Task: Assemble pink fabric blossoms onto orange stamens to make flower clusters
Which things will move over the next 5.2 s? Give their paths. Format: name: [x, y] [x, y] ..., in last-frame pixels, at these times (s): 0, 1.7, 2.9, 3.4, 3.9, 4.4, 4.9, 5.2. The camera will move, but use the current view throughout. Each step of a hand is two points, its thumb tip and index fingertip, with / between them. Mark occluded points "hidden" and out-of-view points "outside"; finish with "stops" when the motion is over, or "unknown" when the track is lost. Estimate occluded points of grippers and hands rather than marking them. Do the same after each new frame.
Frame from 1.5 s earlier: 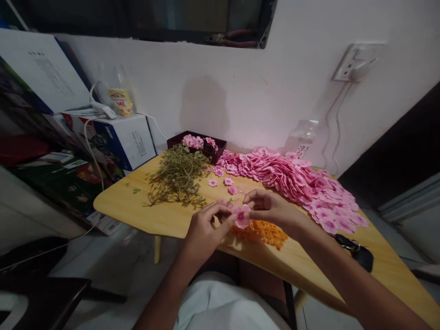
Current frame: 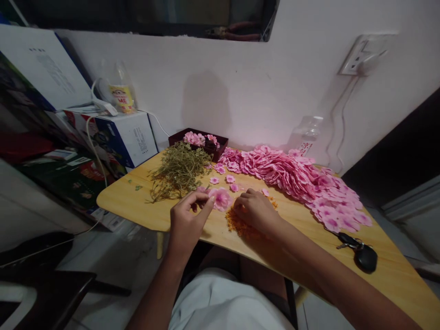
green plastic flower sprig: [203, 194] [204, 196] [218, 206] [220, 208] [225, 210] [231, 209] [237, 208] [239, 210]
layered pink fabric blossom: [220, 199] [222, 201] [234, 206] [236, 206] [241, 210] [248, 214] [257, 206] [259, 204]
left hand: [213, 199]/[211, 203] [214, 201]/[213, 204] [229, 208]/[229, 211] [234, 208]/[232, 213] [237, 211]/[235, 216] [242, 217]/[242, 219] [243, 216]/[242, 206] [238, 212]/[240, 207]
right hand: [238, 210]/[236, 212] [231, 207]/[230, 209] [241, 210]/[242, 210] [242, 211]/[245, 209] [244, 213]/[250, 200] [250, 215]/[254, 204] [259, 213]/[267, 204] [258, 209]/[268, 201]

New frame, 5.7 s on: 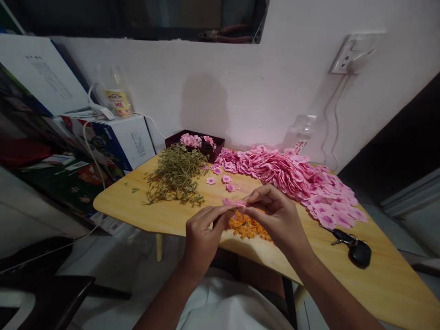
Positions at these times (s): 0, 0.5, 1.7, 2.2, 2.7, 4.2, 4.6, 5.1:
green plastic flower sprig: [232, 210] [230, 210] [238, 221] [227, 217] [230, 217] [197, 193] stops
small pink fabric blossom: [230, 187] [230, 187] [230, 187] [230, 187] [230, 187] [230, 187] [215, 204] [211, 201]
left hand: [230, 213]/[235, 209] [232, 215]/[237, 211] [239, 218]/[241, 224] [221, 203]/[218, 203] [222, 202]/[220, 203] [199, 196]/[197, 192] [212, 200]/[202, 192] [212, 200]/[199, 189]
right hand: [241, 212]/[252, 203] [243, 212]/[254, 205] [243, 218]/[261, 213] [241, 218]/[238, 218] [240, 225]/[237, 219] [230, 187]/[233, 189] [217, 199]/[218, 201] [301, 204]/[299, 204]

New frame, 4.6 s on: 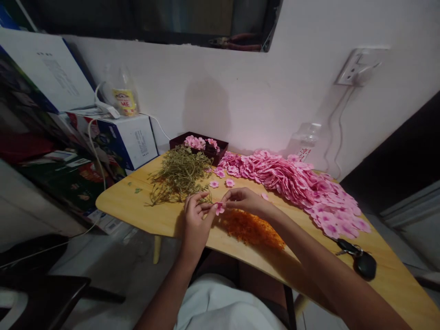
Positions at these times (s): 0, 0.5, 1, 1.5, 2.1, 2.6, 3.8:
green plastic flower sprig: [206, 197] [206, 197] [223, 197] [227, 199] [228, 200] [238, 204] [238, 205]
small pink fabric blossom: [219, 208] [216, 205] [234, 212] [237, 213] [237, 215] [248, 220] [251, 225]
large pink fabric blossom: hidden hidden [325, 224] [322, 222] [300, 227] [274, 207] [252, 224]
left hand: [218, 204]/[207, 195] [218, 204]/[205, 193] [234, 211]/[223, 199] [237, 212]/[228, 200] [238, 213]/[229, 201] [248, 219]/[236, 206] [248, 221]/[238, 205]
right hand: [222, 203]/[222, 205] [306, 212]/[304, 211] [326, 229]/[330, 225] [327, 225]/[325, 222] [314, 229]/[310, 224] [284, 214]/[288, 217] [259, 224]/[264, 226]

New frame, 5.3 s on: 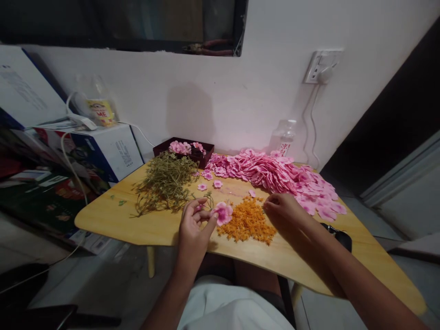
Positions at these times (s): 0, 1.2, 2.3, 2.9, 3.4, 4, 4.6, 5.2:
green plastic flower sprig: [207, 202] [222, 200] [224, 201] [230, 202] [223, 201] [227, 205] [240, 222] [239, 228]
small pink fabric blossom: [223, 214] [232, 213] [236, 214] [239, 215] [244, 223] [242, 221] [248, 209] [240, 214]
large pink fabric blossom: [223, 214] [233, 213] [236, 214] [239, 215] [243, 223] [242, 221] [248, 209] [240, 214]
left hand: [218, 213]/[205, 202] [231, 215]/[221, 202] [233, 218]/[225, 207] [236, 222]/[230, 209] [226, 214]/[223, 205] [239, 225]/[229, 216] [240, 224]/[229, 208] [238, 226]/[245, 222]
right hand: [266, 205]/[267, 208] [242, 219]/[246, 217] [238, 221]/[244, 209] [240, 223]/[243, 207] [244, 223]/[252, 212] [238, 239]/[246, 215] [251, 214]/[259, 206] [249, 219]/[255, 216]

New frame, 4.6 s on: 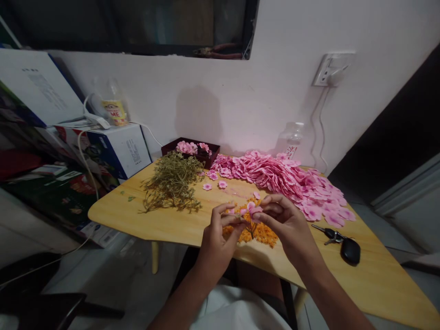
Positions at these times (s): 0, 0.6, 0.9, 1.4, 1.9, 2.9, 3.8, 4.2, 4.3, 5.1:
green plastic flower sprig: [244, 223] [243, 228] [244, 229] [240, 230] [239, 229] [232, 227] [253, 229] [252, 230] [251, 227] [241, 221]
small pink fabric blossom: [252, 210] [245, 214] [247, 215] [245, 217] [243, 218] hidden hidden hidden hidden hidden
large pink fabric blossom: [252, 210] [245, 214] [248, 215] [246, 217] [244, 219] hidden hidden hidden hidden hidden
left hand: [244, 224]/[234, 208] [242, 226]/[250, 223] [243, 226]/[248, 224] [238, 228]/[245, 226] [237, 230]/[243, 228] [225, 209]/[229, 208] [241, 232]/[245, 229] [244, 231]/[242, 232] [244, 230]/[241, 229] [241, 234]/[237, 240]
right hand: [256, 214]/[263, 207] [254, 220]/[260, 216] [255, 222]/[264, 220] [258, 225]/[263, 231] [253, 228]/[263, 240] [249, 227]/[249, 221] [260, 221]/[259, 220] [254, 224]/[256, 214] [253, 222]/[257, 213] [275, 216]/[275, 213]

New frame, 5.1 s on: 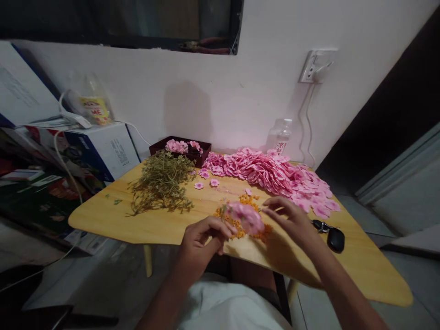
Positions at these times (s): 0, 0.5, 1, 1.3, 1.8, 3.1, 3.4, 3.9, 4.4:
green plastic flower sprig: [231, 218] [206, 200] [199, 192] [188, 198] [172, 196] [198, 198] [190, 198] [188, 198] [191, 198]
large pink fabric blossom: hidden [298, 207] [245, 200] [197, 205] [181, 199] [213, 209] [205, 204] [203, 204] [207, 206]
small pink fabric blossom: hidden hidden hidden hidden [217, 171] [210, 203] [204, 203] [202, 203] [206, 205]
left hand: [231, 231]/[227, 238] [209, 211]/[210, 203] [208, 209]/[201, 194] [199, 205]/[185, 193] [184, 200]/[168, 191] [211, 206]/[201, 195] [201, 202]/[189, 193] [199, 202]/[187, 195] [204, 204]/[193, 195]
right hand: [265, 211]/[265, 209] [303, 206]/[306, 211] [259, 217]/[248, 211] [220, 205]/[212, 203] [219, 178]/[218, 178] [215, 205]/[218, 202] [227, 202]/[224, 204] [225, 202]/[226, 202] [232, 199]/[231, 194]

